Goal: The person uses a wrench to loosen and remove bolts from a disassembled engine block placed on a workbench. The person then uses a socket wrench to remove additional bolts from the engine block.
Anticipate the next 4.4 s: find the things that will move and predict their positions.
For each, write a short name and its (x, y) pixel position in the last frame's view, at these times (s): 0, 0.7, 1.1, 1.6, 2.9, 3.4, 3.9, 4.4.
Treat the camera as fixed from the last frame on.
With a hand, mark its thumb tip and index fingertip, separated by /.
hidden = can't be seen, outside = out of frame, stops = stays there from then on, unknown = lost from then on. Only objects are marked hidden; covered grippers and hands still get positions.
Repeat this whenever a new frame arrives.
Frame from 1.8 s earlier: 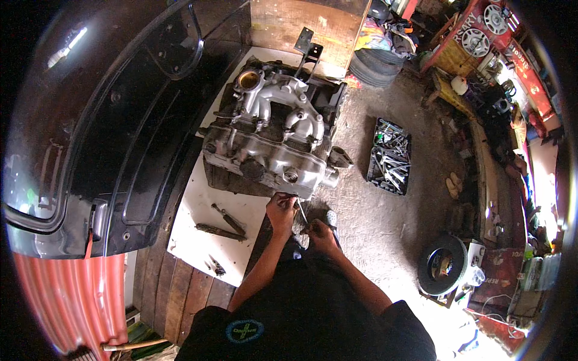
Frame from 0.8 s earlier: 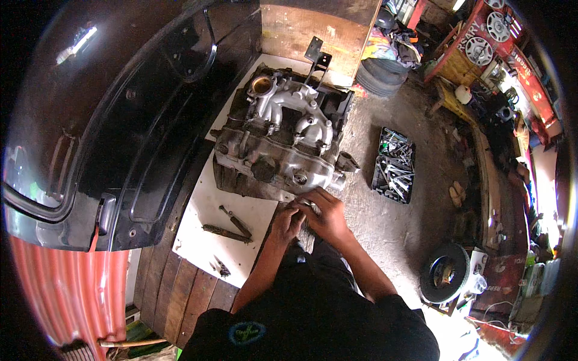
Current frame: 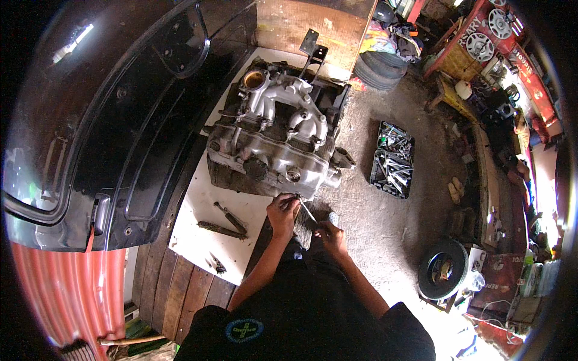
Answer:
long metal socket wrench: (309, 214) (326, 211) (287, 189) (317, 214) (322, 212) (274, 185) (310, 207) (314, 215)
right hand: (320, 228)/(320, 224) (341, 220)/(346, 217) (277, 188)/(286, 180) (339, 227)/(342, 224) (342, 222)/(343, 220) (257, 179)/(265, 172) (313, 213)/(315, 208) (327, 230)/(330, 223)

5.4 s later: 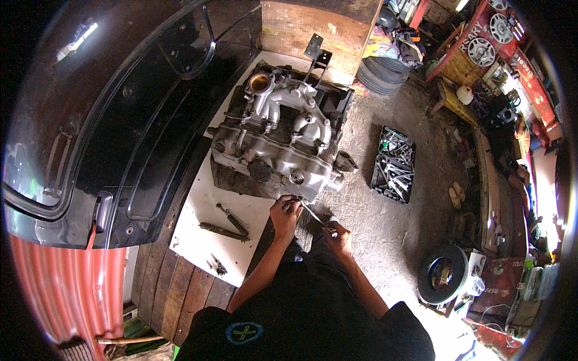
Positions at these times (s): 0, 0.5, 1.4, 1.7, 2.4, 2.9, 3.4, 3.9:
long metal socket wrench: (314, 216) (320, 215) (315, 202) (324, 215) (314, 217) (311, 217) (303, 217) (305, 213)
right hand: (325, 228)/(327, 224) (336, 227)/(339, 224) (323, 203)/(327, 197) (345, 224)/(346, 220) (323, 227)/(324, 224) (313, 230)/(317, 226) (307, 228)/(309, 227) (307, 223)/(310, 223)

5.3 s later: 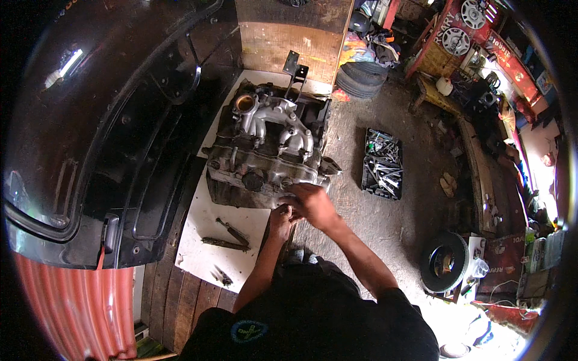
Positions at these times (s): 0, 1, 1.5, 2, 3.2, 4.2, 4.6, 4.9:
long metal socket wrench: (293, 199) (306, 221) (298, 222) (318, 215) (307, 223) (274, 193) (303, 204) (314, 215)
right hand: (287, 201)/(290, 193) (318, 233)/(318, 230) (303, 235)/(303, 233) (334, 221)/(334, 218) (318, 235)/(318, 231) (262, 190)/(263, 178) (310, 204)/(311, 197) (333, 222)/(334, 218)

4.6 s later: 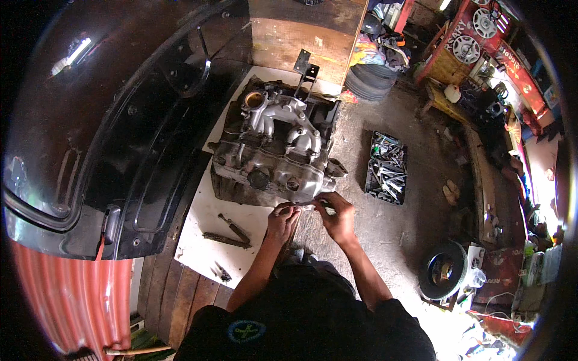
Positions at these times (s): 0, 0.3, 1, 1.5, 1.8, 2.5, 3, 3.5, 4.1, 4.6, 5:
long metal socket wrench: (308, 204) (318, 216) (311, 221) (327, 210) (302, 193) (319, 217) (310, 220) (309, 221) (303, 223) (316, 223) (294, 193)
right hand: (315, 205)/(317, 198) (337, 224)/(338, 220) (321, 232)/(322, 227) (343, 215)/(347, 211) (294, 182)/(295, 170) (336, 226)/(339, 221) (318, 231)/(320, 228) (317, 234)/(319, 231) (307, 237)/(310, 233) (328, 232)/(330, 230) (287, 181)/(292, 173)

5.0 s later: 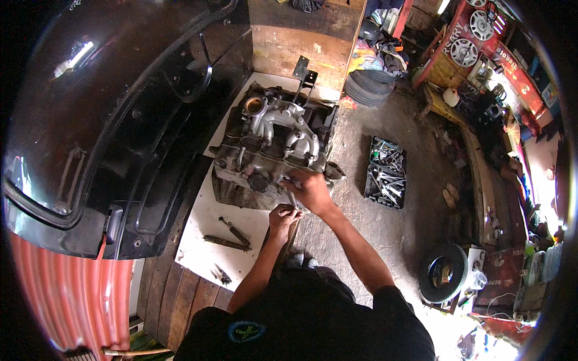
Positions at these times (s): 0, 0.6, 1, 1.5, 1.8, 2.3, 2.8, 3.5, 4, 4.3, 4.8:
long metal socket wrench: (294, 197) (314, 214) (314, 226) (304, 224) (312, 224) (301, 206) (317, 224) (305, 225) (305, 227) (302, 227) (299, 227)
right hand: (287, 184)/(291, 176) (328, 218)/(331, 215) (327, 236)/(330, 233) (311, 238)/(312, 233) (323, 236)/(324, 232) (300, 205)/(304, 200) (332, 233)/(333, 230) (310, 237)/(311, 233) (309, 238)/(311, 234) (305, 238)/(307, 234) (302, 238)/(303, 234)

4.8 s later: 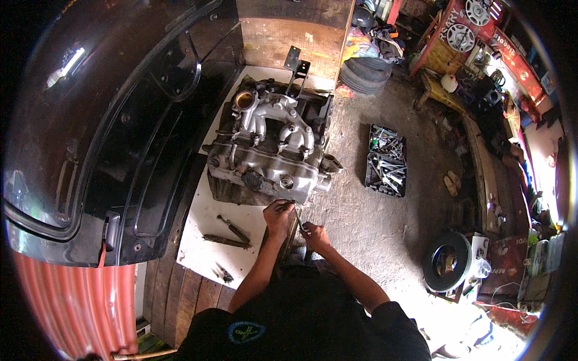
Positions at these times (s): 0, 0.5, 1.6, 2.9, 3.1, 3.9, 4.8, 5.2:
long metal socket wrench: (299, 221) (316, 201) (310, 217) (321, 211) (303, 196) (312, 220) (309, 220) (321, 209)
right hand: (302, 232)/(304, 228) (326, 202)/(328, 198) (321, 226)/(323, 221) (336, 216)/(339, 213) (300, 197)/(304, 189) (327, 232)/(328, 227) (321, 233)/(321, 227) (335, 213)/(339, 209)

